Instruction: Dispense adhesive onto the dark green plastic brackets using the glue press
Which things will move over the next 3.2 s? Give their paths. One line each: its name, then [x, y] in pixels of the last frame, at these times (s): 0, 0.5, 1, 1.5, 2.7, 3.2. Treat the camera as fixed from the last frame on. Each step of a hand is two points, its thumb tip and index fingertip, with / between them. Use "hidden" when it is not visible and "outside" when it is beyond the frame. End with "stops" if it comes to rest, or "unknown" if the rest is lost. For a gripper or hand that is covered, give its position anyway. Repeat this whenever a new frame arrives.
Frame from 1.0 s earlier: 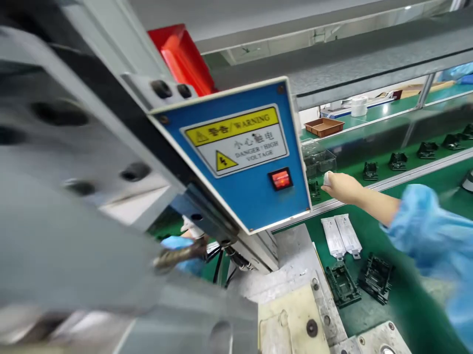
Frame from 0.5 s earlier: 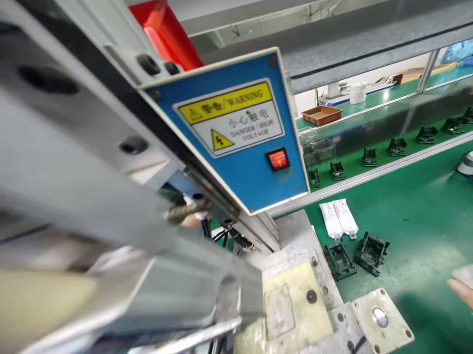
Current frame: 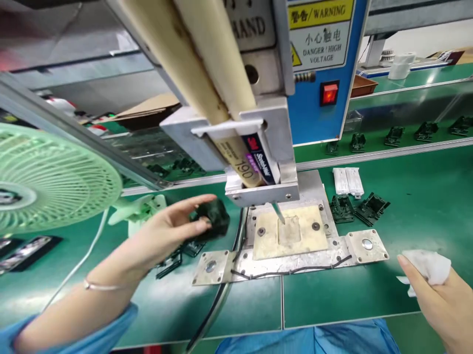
white wiping cloth: [427, 266] [421, 262] [413, 252] [394, 244] stops
dark green plastic bracket: [212, 217] [284, 235] [288, 229] stops
left hand: [218, 213]/[216, 198] [287, 239]/[285, 219] [248, 236]/[242, 212] [217, 252]/[217, 244] stops
right hand: [397, 258]/[401, 261] [397, 251]/[405, 253] [385, 240]/[394, 246] [366, 235]/[381, 240] stops

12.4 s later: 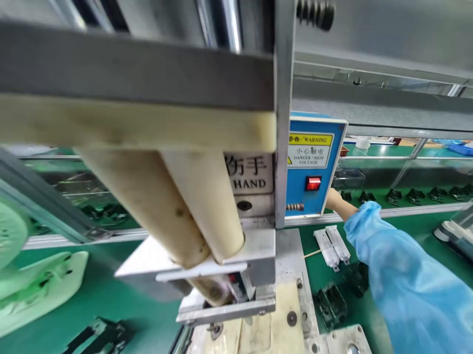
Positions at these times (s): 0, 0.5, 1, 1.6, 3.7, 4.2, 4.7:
white wiping cloth: hidden hidden outside outside [325, 260] [339, 268] [395, 299]
dark green plastic bracket: hidden hidden outside [260, 328] stops

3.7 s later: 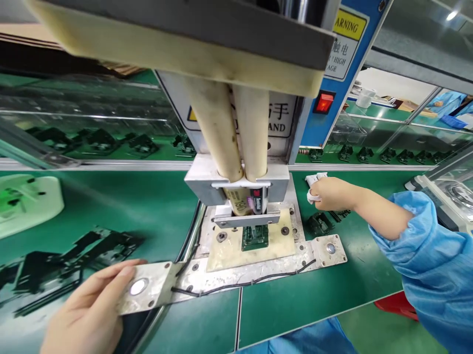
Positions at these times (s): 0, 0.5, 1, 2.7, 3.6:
white wiping cloth: [312, 196] [322, 204] [366, 218] [358, 238] [371, 255]
dark green plastic bracket: [255, 236] [255, 236] [255, 236] [255, 236] [230, 343]
right hand: [321, 201]/[320, 204] [330, 205]/[332, 211] [351, 219]/[348, 216] [347, 234]/[350, 229] [363, 258]/[358, 260]

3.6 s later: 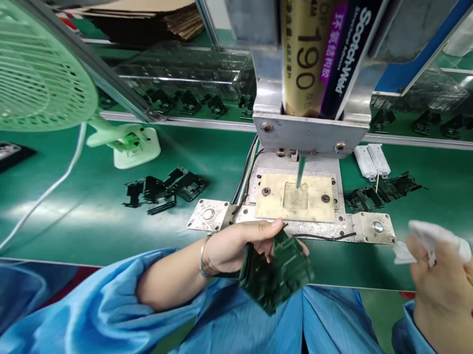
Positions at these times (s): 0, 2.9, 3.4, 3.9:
white wiping cloth: [436, 241] [371, 143] [336, 240] hidden
dark green plastic bracket: hidden [361, 175] [307, 244] [293, 191]
right hand: [424, 241]/[412, 242] [360, 158]/[363, 160] [319, 237]/[322, 253] unknown

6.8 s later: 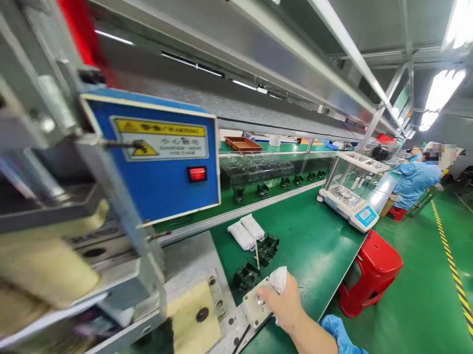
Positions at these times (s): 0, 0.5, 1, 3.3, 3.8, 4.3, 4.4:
white wiping cloth: [278, 279] [280, 279] [287, 285] hidden hidden outside outside
right hand: [258, 290]/[268, 285] [260, 291]/[271, 287] [265, 294]/[275, 287] [222, 194]/[227, 189] unknown

